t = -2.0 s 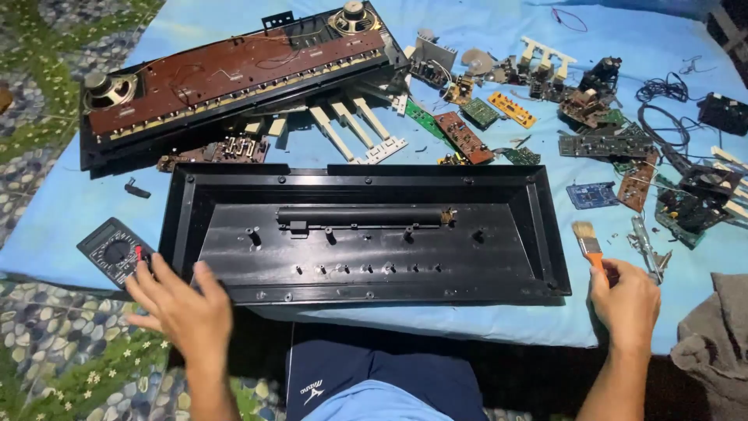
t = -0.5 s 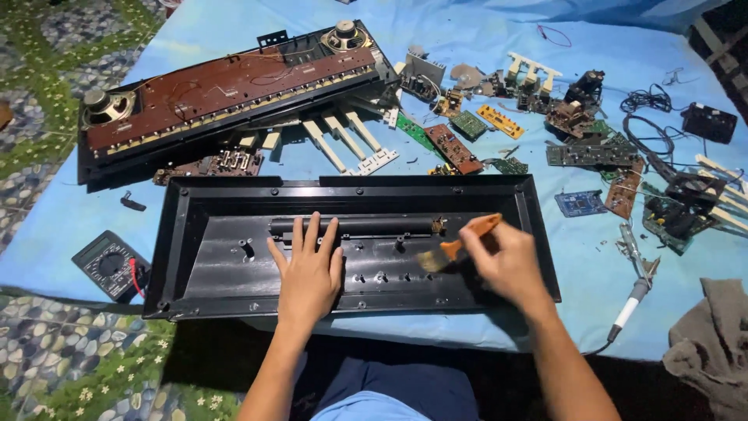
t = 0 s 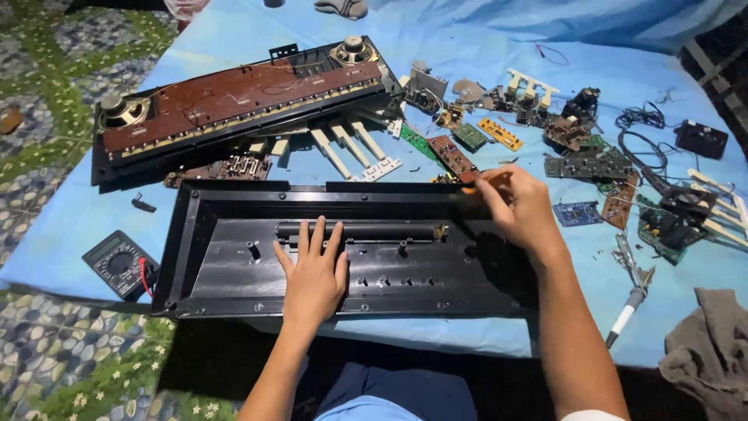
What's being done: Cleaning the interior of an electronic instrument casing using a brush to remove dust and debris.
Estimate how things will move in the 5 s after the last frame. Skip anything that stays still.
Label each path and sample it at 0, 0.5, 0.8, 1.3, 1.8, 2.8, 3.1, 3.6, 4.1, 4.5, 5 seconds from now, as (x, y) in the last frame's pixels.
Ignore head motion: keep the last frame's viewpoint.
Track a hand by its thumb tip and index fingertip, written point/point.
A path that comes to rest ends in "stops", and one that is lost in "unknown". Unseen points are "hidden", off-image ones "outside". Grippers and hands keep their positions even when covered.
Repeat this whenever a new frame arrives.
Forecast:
orange-handled paintbrush: (477, 191) (485, 212) (491, 226) (500, 226) (503, 221) (507, 261) (510, 251) (561, 263) (555, 285) (574, 279) (391, 237)
left hand: (345, 255)/(341, 227) (345, 253)/(341, 225) (345, 253)/(341, 225) (345, 253)/(343, 223) (345, 252)/(341, 224) (343, 253)/(340, 225) (343, 253)/(341, 223) (343, 254)/(340, 223) (345, 252)/(345, 224) (349, 246)/(337, 219) (352, 274)/(339, 253)
right hand: (478, 183)/(481, 183) (491, 212)/(486, 208) (497, 217)/(498, 217) (504, 221)/(506, 225) (508, 214)/(510, 225) (502, 247)/(504, 275) (512, 236)/(513, 255) (557, 242)/(574, 277) (549, 272)/(566, 303) (573, 264)/(592, 294) (382, 242)/(382, 240)

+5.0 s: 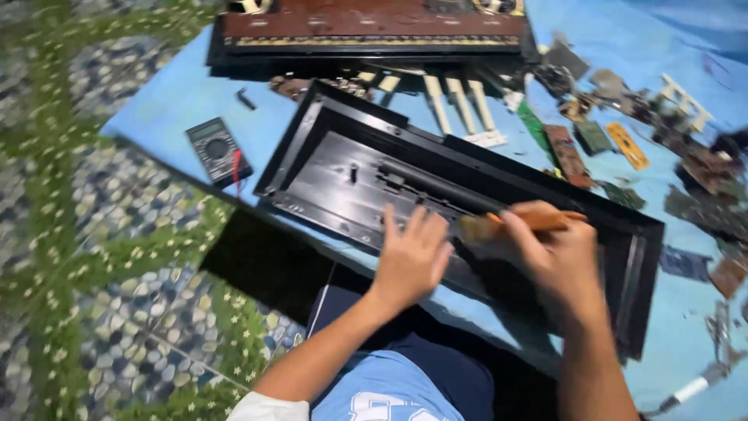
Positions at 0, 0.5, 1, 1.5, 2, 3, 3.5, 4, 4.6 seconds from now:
orange-handled paintbrush: (514, 222) (328, 187) (372, 199) (614, 310) (650, 337) (630, 318) (678, 321) (655, 333) (655, 333)
left hand: (452, 243)/(447, 219) (425, 265)/(421, 268) (398, 255)/(393, 261) (365, 233)/(367, 219) (398, 235)/(402, 223) (410, 235)/(412, 217) (415, 234)/(407, 190) (437, 225)/(424, 185) (439, 223)/(428, 182)
right hand: (502, 224)/(503, 222) (312, 177)/(319, 187) (357, 191)/(370, 207) (609, 302)/(619, 322) (642, 332)/(649, 343) (615, 315)/(618, 317) (667, 356)/(674, 334) (737, 367)/outside (733, 356)/(741, 355)

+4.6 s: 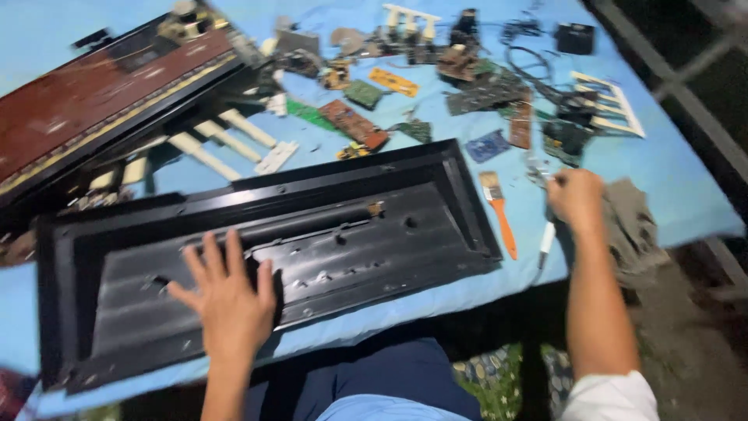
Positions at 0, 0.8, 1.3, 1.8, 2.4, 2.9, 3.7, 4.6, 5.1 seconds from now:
small clear-handled screwdriver: (539, 171) (300, 167) (283, 190) (273, 197) (267, 204) (267, 206) (244, 207) (235, 210) (238, 210)
left hand: (269, 265)/(230, 234) (273, 263)/(263, 233) (266, 254)/(259, 231) (270, 258)/(263, 234) (271, 258)/(263, 233) (272, 261)/(264, 237) (266, 282)/(257, 238) (258, 287)/(255, 240) (257, 287)/(255, 239)
right hand: (552, 185)/(556, 179) (294, 193)/(293, 130) (284, 207)/(279, 160) (277, 218)/(277, 172) (270, 220)/(264, 181) (269, 220)/(266, 180) (246, 213)/(232, 190) (239, 210)/(224, 194) (240, 209)/(228, 195)

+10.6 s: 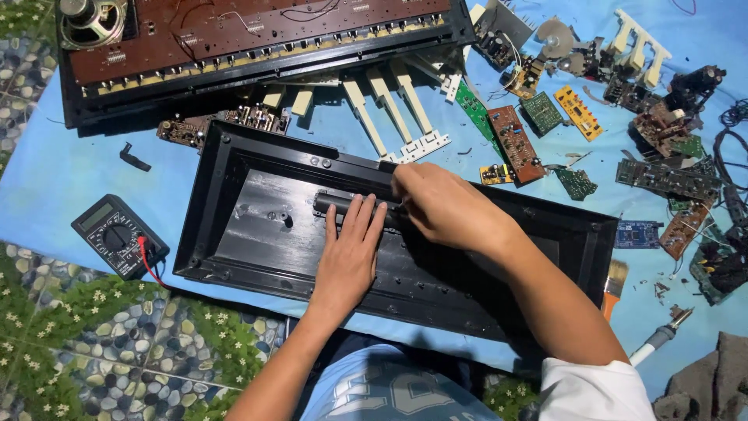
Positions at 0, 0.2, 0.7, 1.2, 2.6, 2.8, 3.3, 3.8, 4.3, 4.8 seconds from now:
small clear-handled screwdriver: (401, 203) (401, 202) (406, 196) (437, 169) (536, 204) (696, 249) (684, 304) (700, 313) stops
left hand: (370, 242)/(385, 204) (370, 243)/(385, 204) (370, 243)/(386, 204) (370, 243)/(386, 204) (378, 247)/(386, 203) (381, 249)/(388, 205) (384, 251)/(394, 207) stops
right hand: (410, 205)/(401, 185) (411, 197)/(402, 184) (408, 201)/(408, 187) (421, 171)/(416, 174) (536, 206)/(529, 182) (686, 247)/(696, 235) (669, 299)/(676, 296) (689, 312)/(695, 305) (693, 313)/(699, 308) (693, 308)/(706, 307)

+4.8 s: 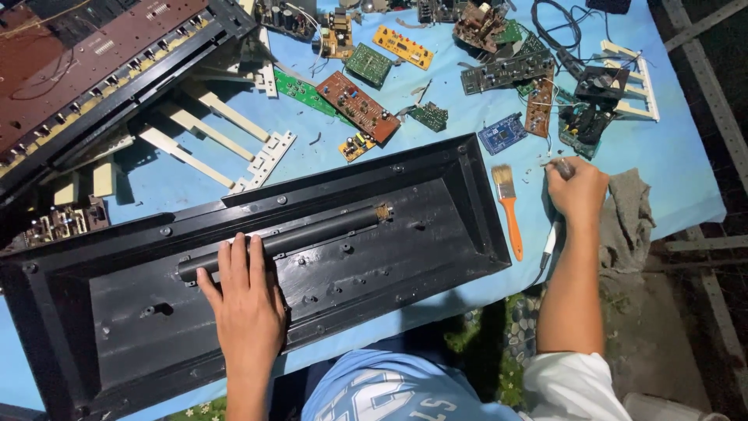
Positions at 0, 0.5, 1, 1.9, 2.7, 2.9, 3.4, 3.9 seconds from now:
small clear-handled screwdriver: (561, 167) (551, 157) (547, 172) (545, 170) (588, 138) (542, 134) (354, 184) (349, 194)
right hand: (553, 168)/(562, 162) (545, 161)/(544, 152) (537, 176)/(536, 164) (546, 178)/(541, 167) (580, 138)/(580, 127) (534, 139)/(532, 128) (350, 181)/(346, 157) (345, 188)/(342, 170)

